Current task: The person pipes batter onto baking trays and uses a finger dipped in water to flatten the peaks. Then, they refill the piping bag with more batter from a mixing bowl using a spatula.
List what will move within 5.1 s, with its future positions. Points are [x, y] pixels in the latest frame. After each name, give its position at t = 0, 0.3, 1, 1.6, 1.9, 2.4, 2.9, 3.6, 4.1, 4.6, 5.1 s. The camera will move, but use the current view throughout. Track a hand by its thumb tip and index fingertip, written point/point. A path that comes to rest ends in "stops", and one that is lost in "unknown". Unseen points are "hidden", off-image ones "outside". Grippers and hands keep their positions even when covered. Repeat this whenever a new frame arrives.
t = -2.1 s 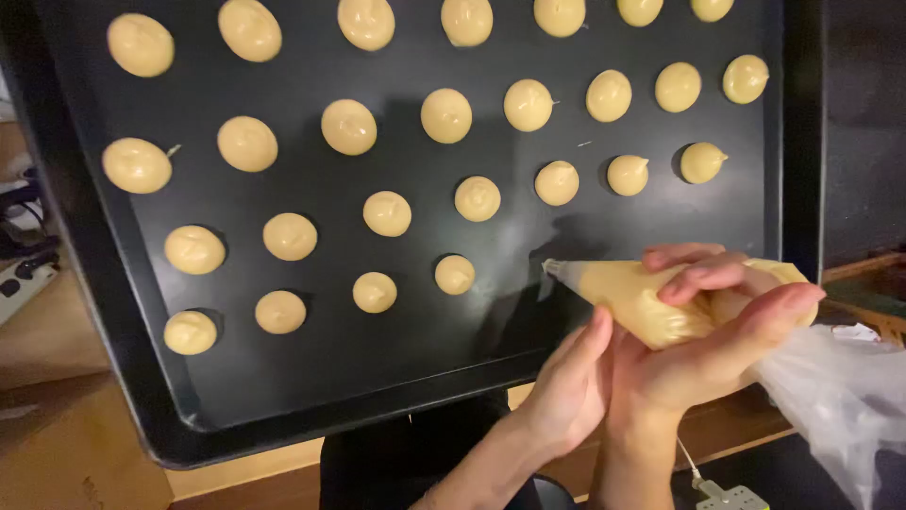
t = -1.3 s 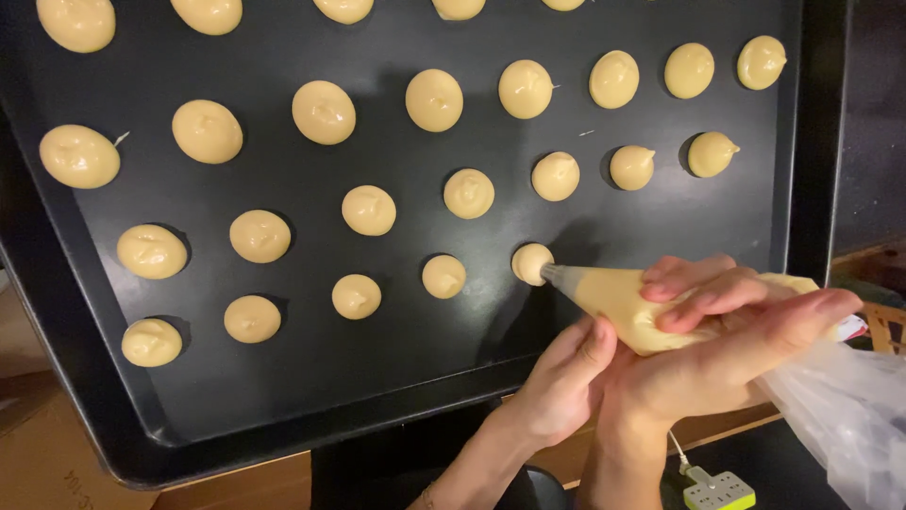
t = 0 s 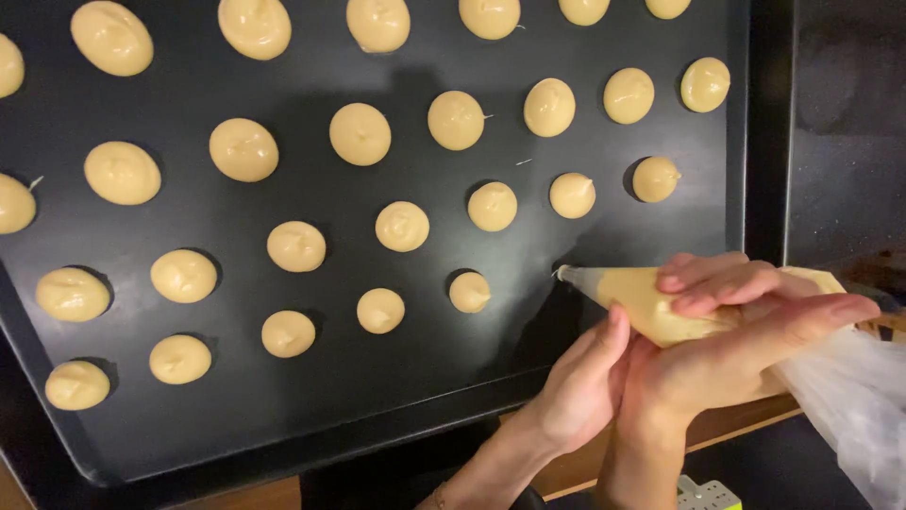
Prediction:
clear piping bag with yellow batter: [697, 312] [706, 314] [706, 295] [770, 292] [787, 293] [784, 284] [835, 290] [859, 276] [866, 262] [881, 252] outside
left hand: [612, 311]/[673, 293] [623, 322]/[685, 312] [654, 348]/[664, 274] [689, 294]/[739, 286] [693, 302]/[739, 300] [697, 302]/[736, 285] [791, 333]/[785, 266] [753, 292]/[797, 292] [775, 290]/[789, 263] [827, 314]/[807, 260] unknown
right hand: [859, 345]/[722, 323] [879, 338]/[737, 333] [892, 284]/[749, 290] outside/[808, 296] outside/[825, 292] outside/[825, 289] outside/[871, 294] outside outside outside outside

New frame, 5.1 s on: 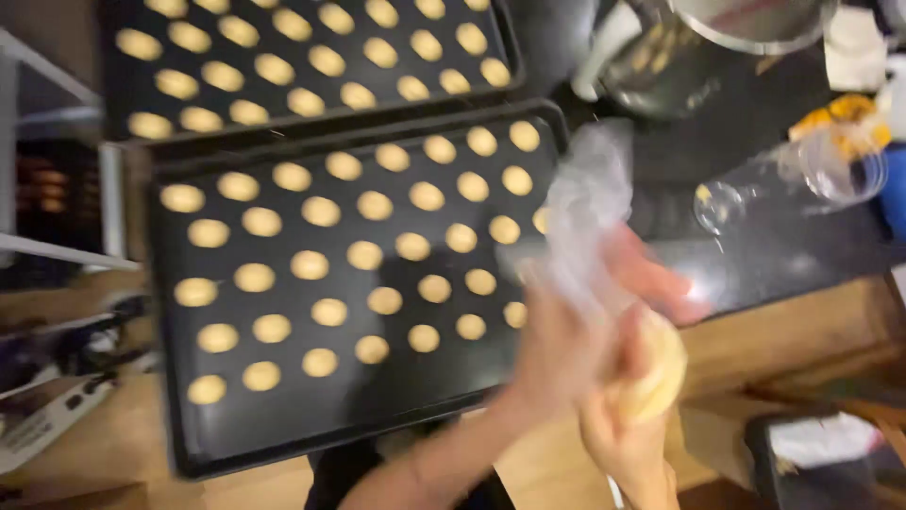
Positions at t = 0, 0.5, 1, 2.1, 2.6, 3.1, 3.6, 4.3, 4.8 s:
clear piping bag with yellow batter: [637, 340] outside outside [253, 455] [253, 461] [273, 452] [312, 469] [339, 443] [329, 439]
left hand: [773, 365]/[742, 303] outside/[218, 297] outside outside/[256, 480] outside/[256, 480] outside/[257, 491] outside/[272, 496] outside/[324, 493] outside/[328, 497]
right hand: [600, 354]/[602, 326] outside outside [259, 448]/[258, 469] [270, 448]/[261, 472] [307, 430]/[271, 463] [365, 473]/[298, 494] [361, 434]/[343, 457] [352, 423]/[333, 449]

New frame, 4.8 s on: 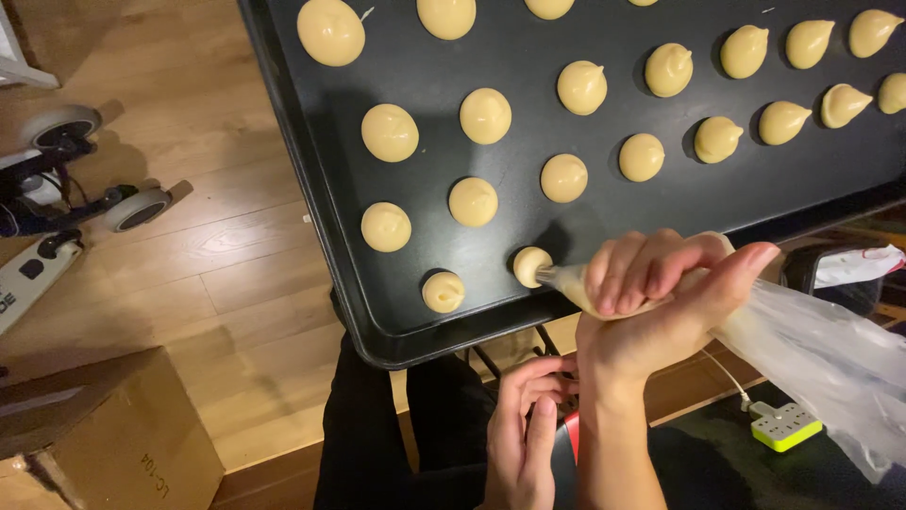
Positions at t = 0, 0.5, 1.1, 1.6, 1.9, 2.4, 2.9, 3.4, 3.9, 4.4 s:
clear piping bag with yellow batter: [672, 290] [692, 277] [760, 258] [777, 256] [762, 241] [815, 251] [848, 231] [861, 228] [848, 223] [869, 193]
left hand: [547, 393]/[554, 361] [551, 391]/[559, 362] [579, 376]/[592, 355] [588, 373]/[600, 353] [587, 374]/[598, 353] [596, 370]/[608, 352] [617, 365]/[629, 350] [625, 361]/[636, 348] [629, 369]/[637, 353] [623, 372]/[634, 358]
right hand: [788, 262]/[663, 305] [806, 254]/[675, 296] [891, 244]/[758, 262] outside/[784, 262] outside/[766, 247] outside/[807, 265] outside/[840, 227] outside/[849, 228] outside/[846, 225] outside/[838, 188]

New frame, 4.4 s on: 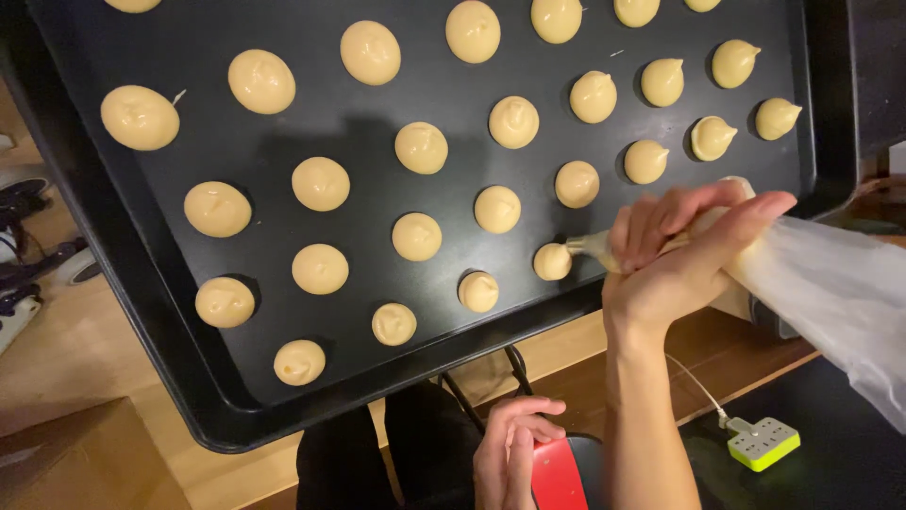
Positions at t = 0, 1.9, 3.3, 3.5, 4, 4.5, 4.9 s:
clear piping bag with yellow batter: [701, 241] outside hidden hidden outside outside outside
right hand: [786, 216]/[681, 234] outside outside outside outside outside outside

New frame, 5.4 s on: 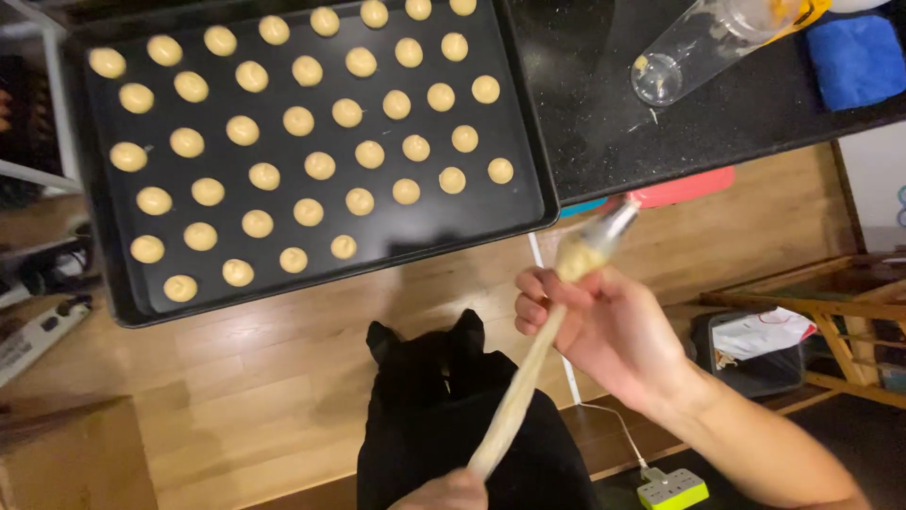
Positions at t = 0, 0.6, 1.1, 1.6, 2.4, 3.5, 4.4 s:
clear piping bag with yellow batter: [552, 326] [435, 240] [423, 239] [415, 233] [431, 239] [435, 220] [474, 228]
left hand: outside/[514, 499] [403, 235]/[441, 219] [393, 233]/[417, 223] [397, 236]/[417, 224] [408, 243]/[433, 236] [400, 311]/[425, 300] [395, 296]/[419, 281]
right hand: [574, 282]/[585, 304] [445, 257]/[440, 214] [429, 250]/[436, 239] [417, 241]/[418, 228] [426, 245]/[441, 224] [429, 227]/[428, 209] [455, 233]/[462, 222]

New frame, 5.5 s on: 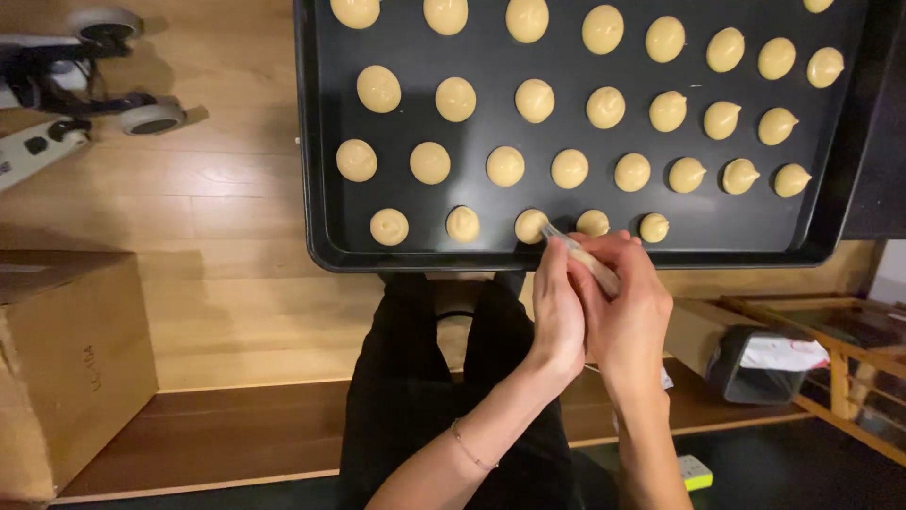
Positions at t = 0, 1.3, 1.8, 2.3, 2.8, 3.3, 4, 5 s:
clear piping bag with yellow batter: [597, 269] [600, 246] [673, 270] [649, 259] [648, 255] [664, 237] [584, 295] [433, 252]
left hand: [553, 237]/[598, 238] [548, 303]/[579, 298] [632, 250]/[671, 246] [608, 244]/[649, 241] [591, 259]/[639, 249] [583, 298]/[613, 287] [512, 296]/[554, 266] [397, 251]/[443, 235]
right hand: [570, 259]/[591, 248] [580, 241]/[585, 213] [655, 259]/[666, 237] [631, 251]/[642, 229] [629, 251]/[630, 227] [643, 234]/[647, 211] [564, 293]/[565, 259] [404, 249]/[412, 227]

